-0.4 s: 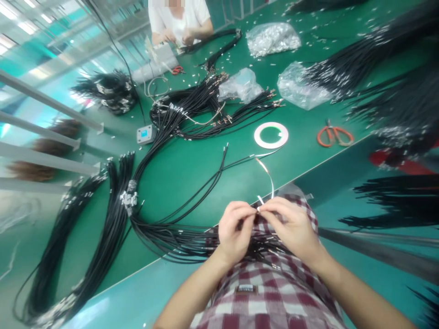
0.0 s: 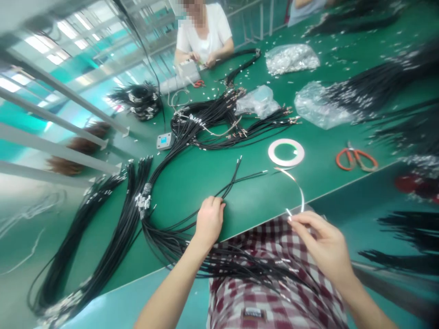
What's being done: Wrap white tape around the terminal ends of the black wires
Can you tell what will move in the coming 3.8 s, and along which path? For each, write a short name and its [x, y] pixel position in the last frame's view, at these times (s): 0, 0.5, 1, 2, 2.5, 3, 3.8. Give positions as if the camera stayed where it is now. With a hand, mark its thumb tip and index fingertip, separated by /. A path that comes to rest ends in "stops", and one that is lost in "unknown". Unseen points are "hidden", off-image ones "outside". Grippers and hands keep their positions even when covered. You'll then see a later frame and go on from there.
white tape strip: [298, 186] [312, 185] [326, 190] [298, 208] [294, 214] [288, 215] [287, 215]
black wire with metal terminal: [189, 219] [192, 219] [197, 225] [210, 262] [212, 262] [216, 266] [221, 266]
left hand: [222, 203]/[224, 205] [220, 198]/[219, 200] [251, 199]/[244, 203] [273, 255]/[277, 264] [269, 256]/[272, 238] [274, 259]/[276, 244] [273, 262]/[283, 252]
right hand: [294, 223]/[292, 225] [309, 220]/[307, 222] [321, 223]/[319, 224] [285, 251]/[282, 253] [282, 254]/[280, 261] [278, 251]/[276, 258] [280, 250]/[281, 256]

